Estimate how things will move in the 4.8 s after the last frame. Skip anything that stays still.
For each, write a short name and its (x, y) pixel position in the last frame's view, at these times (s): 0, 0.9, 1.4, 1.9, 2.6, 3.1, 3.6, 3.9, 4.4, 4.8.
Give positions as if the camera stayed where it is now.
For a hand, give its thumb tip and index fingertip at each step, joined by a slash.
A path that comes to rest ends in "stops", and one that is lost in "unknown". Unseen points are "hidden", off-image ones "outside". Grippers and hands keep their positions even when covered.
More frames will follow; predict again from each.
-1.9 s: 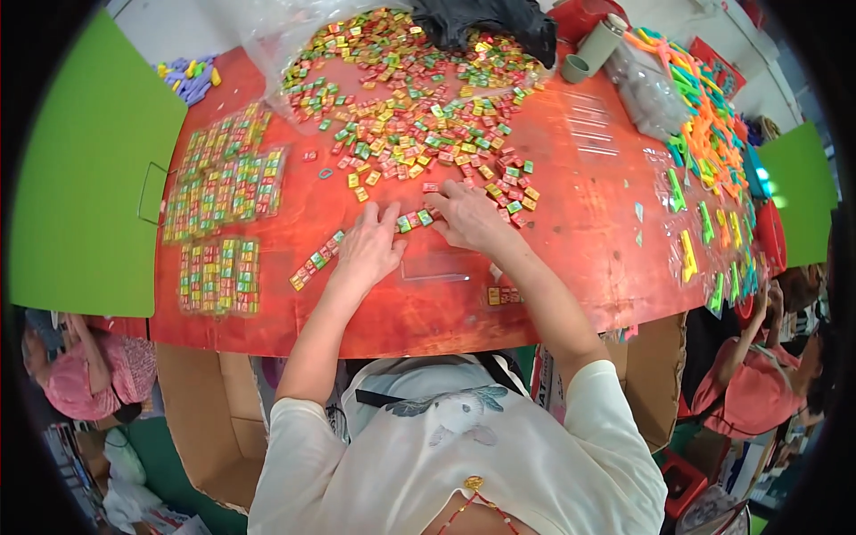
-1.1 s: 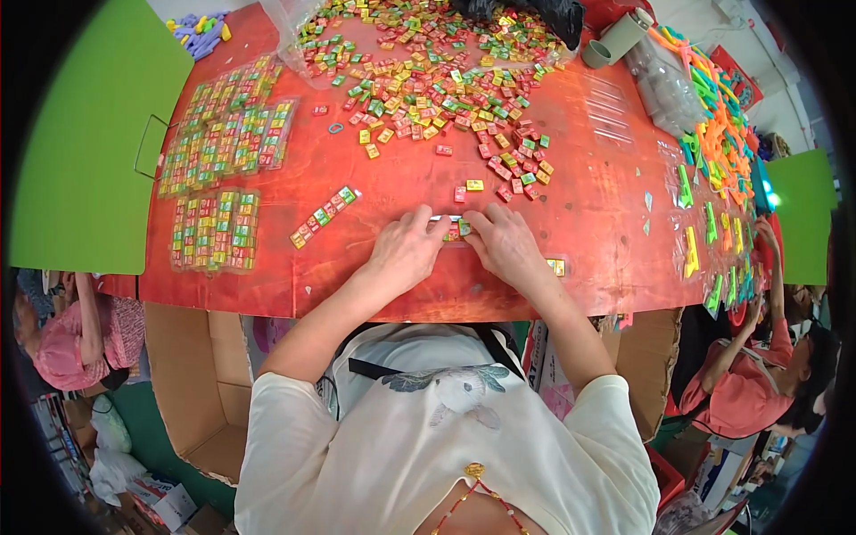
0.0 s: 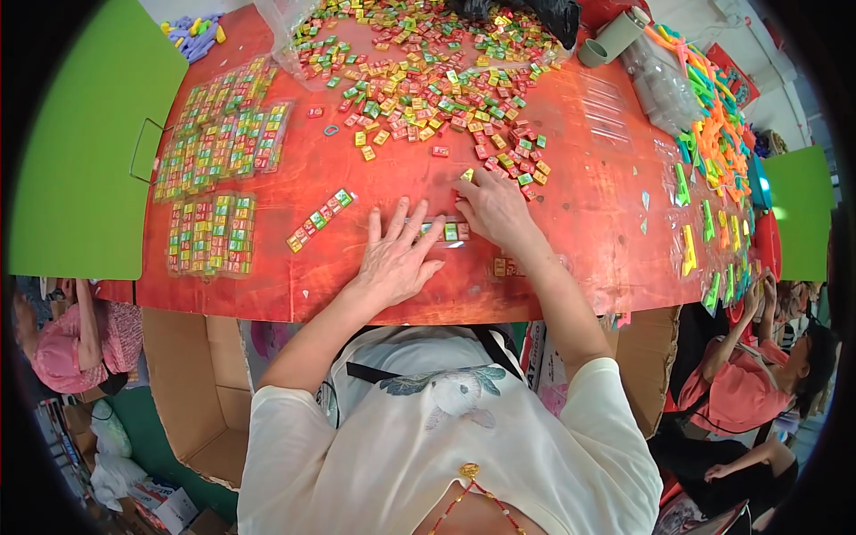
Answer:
clear plastic candy tray: (441, 233) (454, 227) (539, 265) (473, 238) (308, 198) (280, 207) (272, 222) (267, 224) (263, 226) (264, 233)
clear tray of wrapped candies: (321, 221) (321, 221) (321, 221) (321, 221) (290, 215) hidden hidden hidden hidden hidden
row of red and green candies: (445, 233) (454, 227) (542, 264) hidden hidden hidden hidden hidden hidden hidden
left hand: (436, 265)/(440, 219) (433, 248)/(446, 213) (518, 276)/(541, 253) (441, 264)/(460, 230) (312, 231)/(298, 193) (317, 244)/(287, 211) (307, 253)/(281, 217) (309, 240)/(283, 209) (323, 232)/(302, 201) (411, 207)/(407, 172)
right hand: (463, 202)/(461, 186) (499, 244)/(499, 208) (568, 281)/(585, 245) (579, 281)/(591, 253) (575, 268)/(583, 245) (400, 220)/(394, 185) (290, 186)/(293, 162) (309, 173)/(308, 149) (449, 135)/(455, 106) (453, 129)/(459, 100)

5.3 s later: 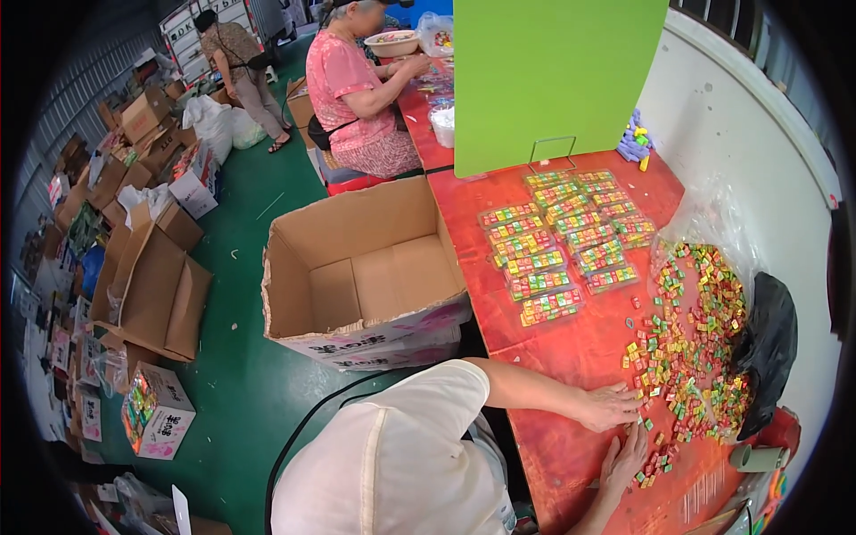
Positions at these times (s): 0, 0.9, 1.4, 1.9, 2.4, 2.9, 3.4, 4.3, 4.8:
left hand: (608, 428)/(634, 416) (570, 428)/(596, 418) (571, 409)/(595, 394) (575, 408)/(582, 390) (566, 407)/(578, 396) (576, 414)/(597, 394) (571, 408)/(585, 392) (575, 415)/(592, 399) (579, 421)/(597, 408)
right hand: (618, 438)/(639, 421) (583, 466)/(598, 455) (579, 439)/(602, 432) (579, 430)/(600, 423) (586, 429)/(604, 420) (576, 453)/(602, 440) (580, 418)/(601, 405) (596, 424)/(610, 415) (608, 448)/(622, 442)

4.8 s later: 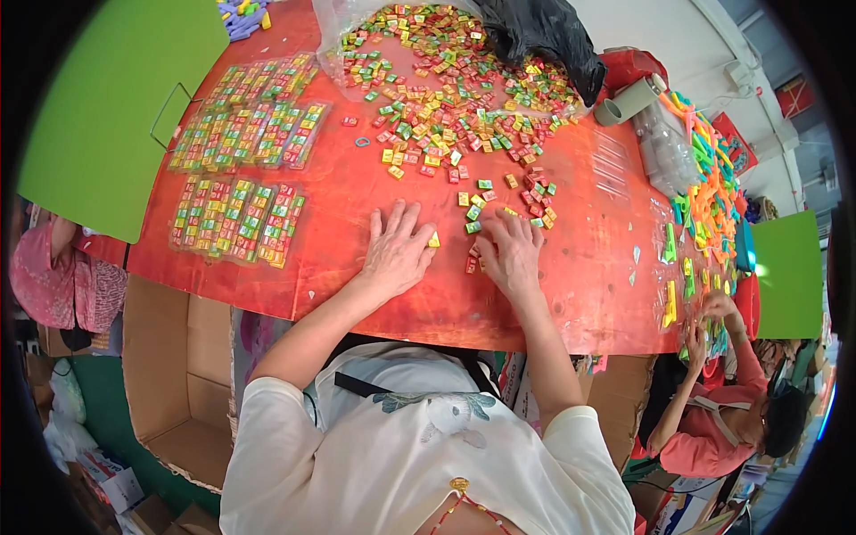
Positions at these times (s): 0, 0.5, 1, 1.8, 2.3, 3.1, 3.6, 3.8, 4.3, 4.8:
clear plastic candy tray: (611, 186) (611, 186) (611, 186) (611, 186) (611, 186) (611, 186) (611, 186) (611, 186) (606, 172) (607, 221)
clear plastic candy tray: hidden hidden hidden hidden hidden hidden (619, 173) (619, 173) (610, 159) (611, 206)
clear plastic candy tray: hidden hidden hidden hidden hidden hidden (620, 159) (620, 159) (614, 147) (612, 194)
left hand: (429, 252)/(429, 227) (427, 247)/(424, 220) (433, 244)/(432, 218) (439, 243)/(439, 211) (444, 244)/(446, 218) (426, 241)/(426, 200) (391, 266)/(391, 232) (382, 282)/(374, 239) (375, 293)/(365, 252) (382, 289)/(374, 243)
right hand: (480, 239)/(485, 223) (448, 229)/(452, 216) (489, 206)/(496, 201) (474, 229)/(473, 213) (473, 220)/(472, 212) (471, 228)/(473, 221) (490, 285)/(494, 263) (539, 238)/(550, 216) (589, 168)/(604, 156) (586, 198)/(597, 185)

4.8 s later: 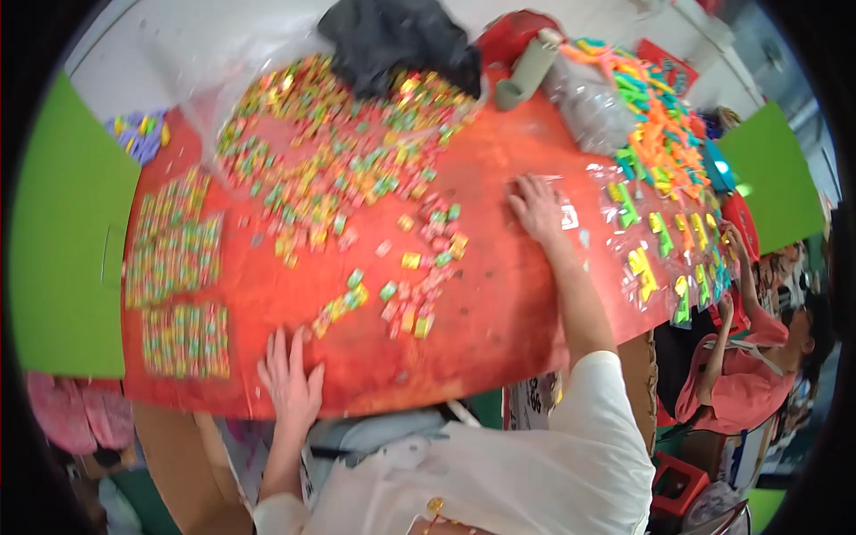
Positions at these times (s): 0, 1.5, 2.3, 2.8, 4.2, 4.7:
row of mostly yellow candies: (340, 308) (340, 308) (349, 300) (346, 302) (348, 286) (348, 291)
clear plastic candy tray: (546, 214) (378, 390) (368, 414) stops
clear plastic candy tray: (542, 198) (365, 371) (368, 386) stops
clear plastic candy tray: (538, 185) (362, 352) (357, 366) stops
left hand: (322, 368)/(298, 332) (326, 343)/(312, 305) (333, 315)/(332, 287) (335, 316)/(337, 287) (336, 306)/(332, 287) (334, 306)/(330, 294)
right hand: (513, 199)/(522, 179) (353, 386)/(351, 348) (380, 294)/(372, 281) (373, 302)/(363, 284) (368, 282)/(359, 264) (372, 286)/(364, 270)

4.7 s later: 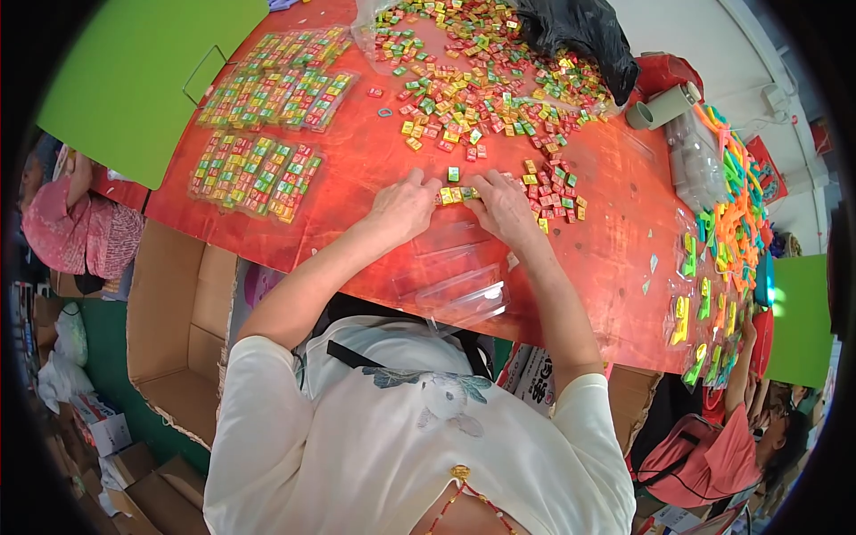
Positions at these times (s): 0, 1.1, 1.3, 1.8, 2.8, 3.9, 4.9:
row of mostly yellow candies: (456, 194) (452, 237) (456, 235) (443, 197) hidden hidden hidden
clear plastic candy tray: (452, 218) (452, 237) (453, 235) (440, 198) (254, 152) (256, 49) (289, 48)
clear plastic candy tray: (471, 305) (471, 305) (471, 305) (457, 285) (455, 241) (458, 265) (458, 265)
clear plastic candy tray: (455, 285) (455, 285) (455, 285) (444, 270) (452, 219) (451, 232) (451, 232)
clear plastic candy tray: (444, 262) (444, 262) (444, 262) (445, 256) (456, 200) (468, 220) (468, 220)
left hand: (429, 204)/(429, 191) (429, 250)/(428, 203) (438, 248)/(441, 203) (424, 212)/(430, 180) (287, 165)/(280, 141) (275, 61)/(271, 54) (310, 61)/(302, 51)
right hand: (471, 203)/(471, 185) (488, 232)/(485, 212) (482, 226)/(482, 209) (456, 292)/(452, 260) (469, 233)/(475, 204) (470, 242)/(479, 216) (469, 244)/(478, 217)

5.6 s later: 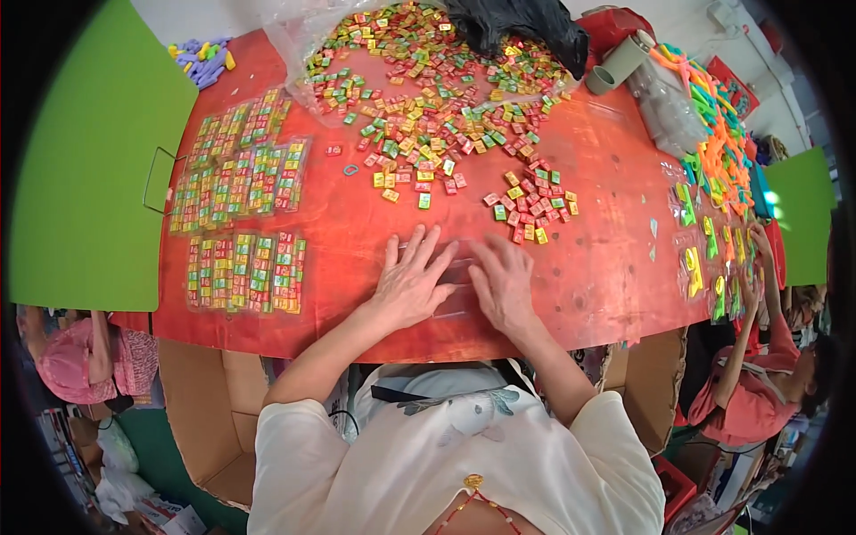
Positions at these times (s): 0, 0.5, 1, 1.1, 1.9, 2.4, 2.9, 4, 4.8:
left hand: (447, 287)/(452, 241) (454, 285)/(460, 246) (417, 208)/(418, 190) (421, 211)/(421, 195) (422, 228)/(417, 212) (394, 203)/(386, 187) (395, 209)/(391, 200) (415, 227)/(411, 198) (425, 228)/(420, 197)
right hand: (473, 270)/(477, 241) (478, 200)/(474, 173) (475, 200)/(469, 189) (470, 201)/(464, 188) (441, 217)/(444, 208) (458, 200)/(455, 191) (478, 184)/(471, 180) (494, 215)/(499, 208) (467, 210)/(467, 195)

